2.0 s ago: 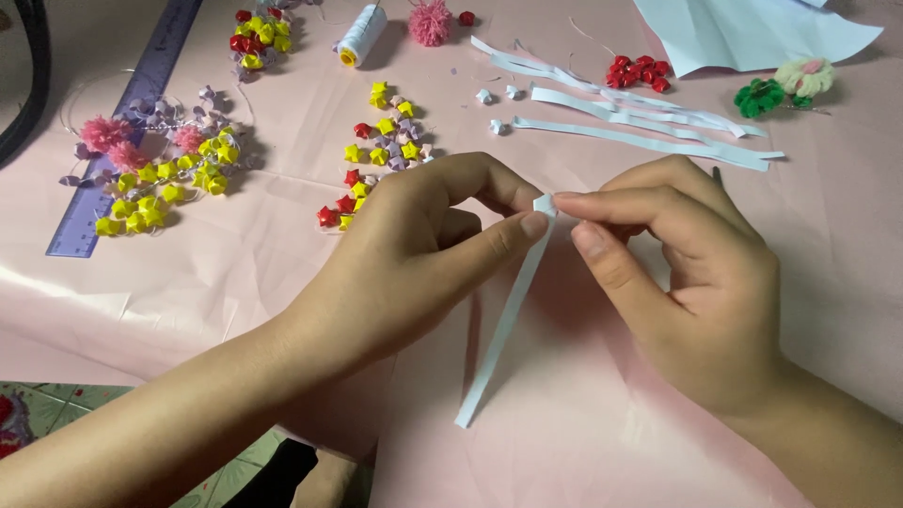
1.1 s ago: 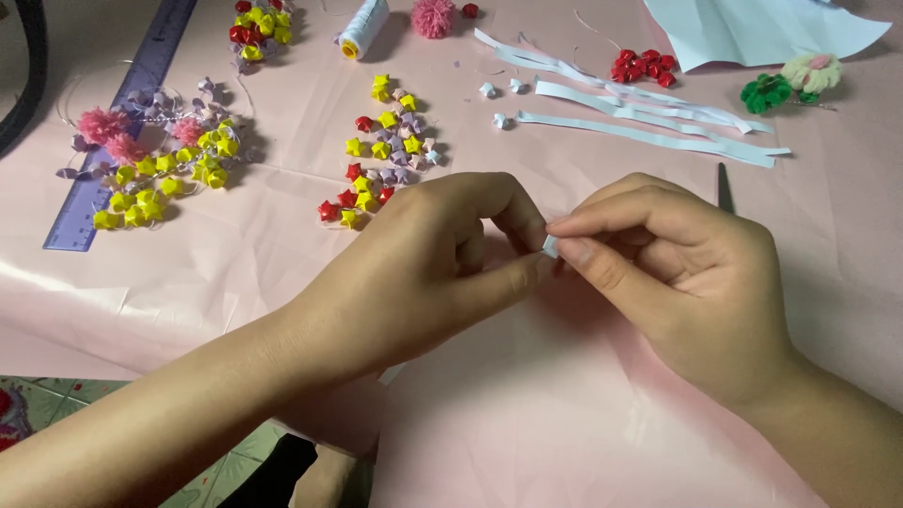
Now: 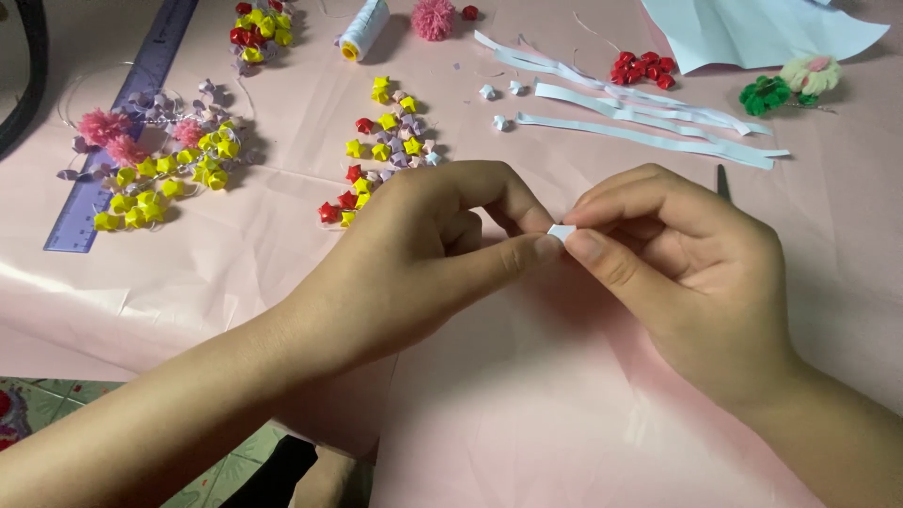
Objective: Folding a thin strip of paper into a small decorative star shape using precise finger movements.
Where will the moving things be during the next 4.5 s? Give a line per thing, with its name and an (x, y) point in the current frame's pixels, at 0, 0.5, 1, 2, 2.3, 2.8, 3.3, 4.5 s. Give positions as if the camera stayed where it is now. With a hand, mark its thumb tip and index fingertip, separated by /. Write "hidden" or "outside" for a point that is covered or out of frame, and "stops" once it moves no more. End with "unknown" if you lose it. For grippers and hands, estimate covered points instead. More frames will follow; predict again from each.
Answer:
left hand: (543, 244)/(531, 259) (544, 249)/(531, 258) (561, 237)/(538, 258) (547, 238)/(531, 262) (550, 229)/(534, 257) (556, 253)/(540, 269) (553, 242)/(546, 263) (551, 223)/(553, 253)
right hand: (577, 236)/(574, 217) (571, 239)/(579, 231) (580, 231)/(585, 217) (573, 240)/(579, 249) (575, 240)/(577, 237) (584, 229)/(583, 238) (579, 240)/(579, 230) (594, 226)/(588, 200)

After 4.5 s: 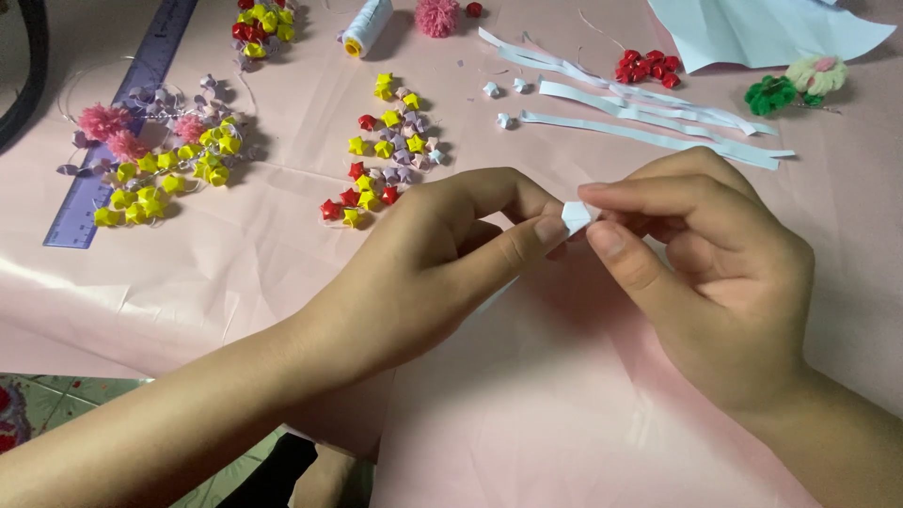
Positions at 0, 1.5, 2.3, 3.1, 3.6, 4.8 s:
light blue paper strip with a folded pentagon knot: (576, 216) (560, 234) (570, 234) (569, 244) stops
left hand: (558, 221)/(559, 252) (552, 248)/(542, 267) (558, 250)/(539, 273) (563, 267)/(537, 282) (561, 259)/(538, 272) (553, 249)/(544, 265)
right hand: (600, 225)/(595, 199) (576, 242)/(582, 231) (589, 245)/(573, 219) (586, 236)/(585, 252) (582, 241)/(578, 226) (593, 234)/(592, 241)

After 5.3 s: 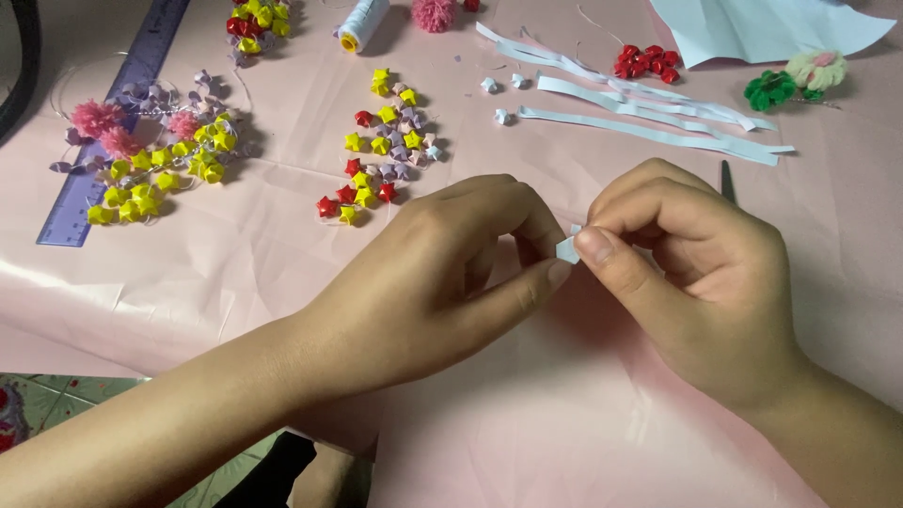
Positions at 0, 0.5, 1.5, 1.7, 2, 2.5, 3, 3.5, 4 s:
light blue paper strip with a folded pentagon knot: (567, 250) (561, 243) (567, 225) (567, 230) (571, 228) (576, 227) (563, 216) (569, 233) (563, 236)
left hand: (557, 272)/(542, 267) (553, 255)/(530, 265) (556, 239)/(542, 252) (555, 249)/(539, 260) (556, 247)/(541, 274) (558, 240)/(571, 262) (559, 225)/(560, 260) (556, 239)/(551, 272) (549, 247)/(527, 274)
right hand: (586, 231)/(589, 255) (586, 237)/(577, 233) (586, 233)/(591, 206) (583, 236)/(581, 234) (588, 226)/(588, 236) (594, 221)/(595, 217) (574, 234)/(584, 213) (587, 226)/(588, 231) (582, 233)/(590, 237)

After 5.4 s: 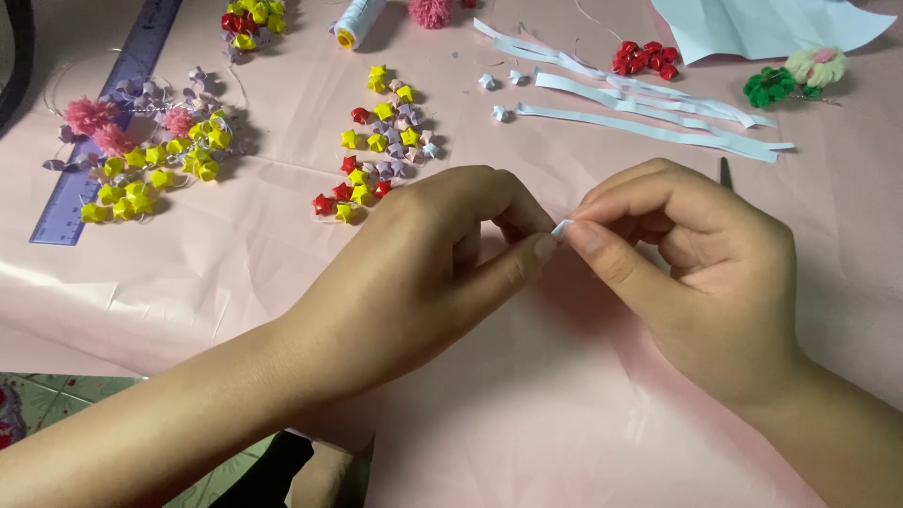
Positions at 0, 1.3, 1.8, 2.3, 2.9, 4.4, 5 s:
light blue paper strip with a folded pentagon knot: (560, 229) (556, 237) (560, 227) (551, 219) (545, 212) (552, 227) (556, 225)
left hand: (539, 251)/(538, 256) (543, 264)/(530, 273) (544, 235)/(546, 279) (546, 239)/(540, 259) (546, 234)/(530, 254) (547, 244)/(534, 255) (560, 248)/(537, 259)
right hand: (579, 228)/(582, 221) (576, 233)/(579, 228) (576, 227)/(580, 225) (574, 223)/(567, 217) (579, 220)/(564, 208) (569, 228)/(574, 221) (581, 227)/(574, 222)

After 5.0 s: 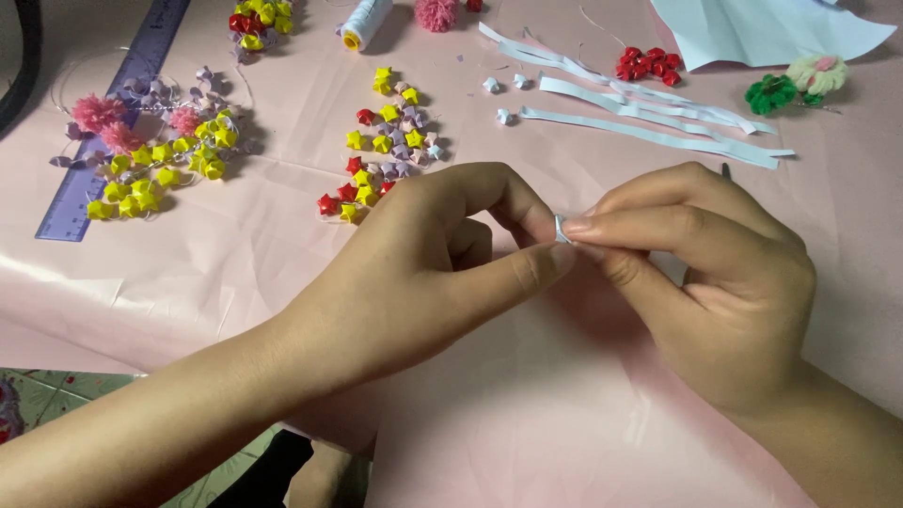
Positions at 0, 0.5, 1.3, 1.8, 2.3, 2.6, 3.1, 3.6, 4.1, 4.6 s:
light blue paper strip with a folded pentagon knot: (560, 229) (557, 226) (561, 235) (553, 220) (562, 233) (570, 242) (580, 231) (569, 216) (568, 232) (566, 238)
left hand: (565, 251)/(541, 262) (555, 246)/(533, 263) (541, 267)/(537, 268) (543, 238)/(561, 241) (548, 244)/(545, 255) (550, 243)/(549, 241) (580, 244)/(592, 241) (571, 247)/(571, 208) (568, 262)/(578, 225) (568, 266)/(582, 229)
right hand: (585, 230)/(579, 226) (580, 236)/(580, 228) (584, 229)/(576, 233) (575, 219)/(568, 206) (568, 235)/(582, 225) (574, 241)/(593, 236) (593, 236)/(604, 232) (604, 231)/(598, 214) (596, 241)/(594, 221) (595, 249)/(595, 235)

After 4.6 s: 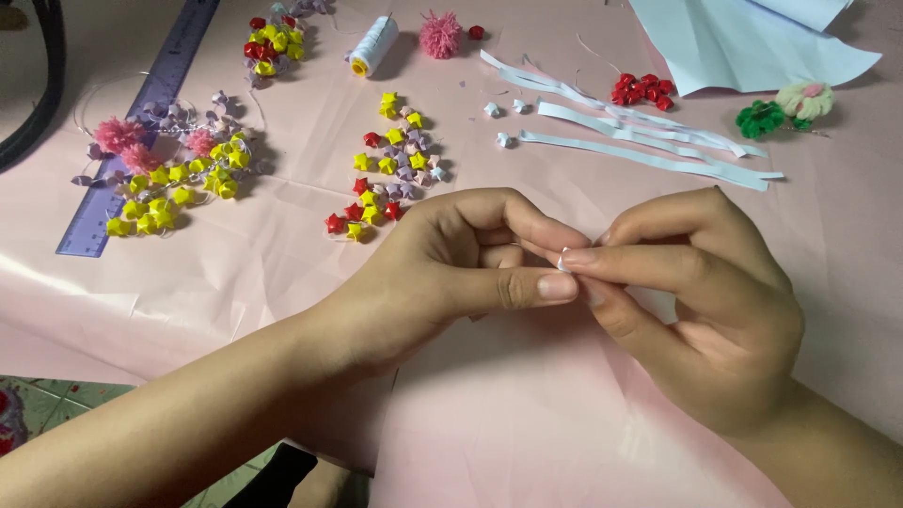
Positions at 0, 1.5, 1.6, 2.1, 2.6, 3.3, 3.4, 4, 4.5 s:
left hand: (563, 289)/(576, 253) (566, 292)/(581, 261) (566, 291)/(584, 258) (566, 289)/(580, 247) (570, 281)/(590, 240) (557, 259)/(564, 231) (559, 256)/(563, 238) (570, 290)/(577, 248) (569, 284)/(577, 254)
right hand: (589, 271)/(588, 258) (591, 277)/(634, 237) (610, 266)/(629, 249) (595, 261)/(576, 268) (587, 262)/(567, 261) (592, 263)/(587, 253) (588, 264)/(588, 247) (592, 264)/(607, 255) (596, 266)/(606, 258)

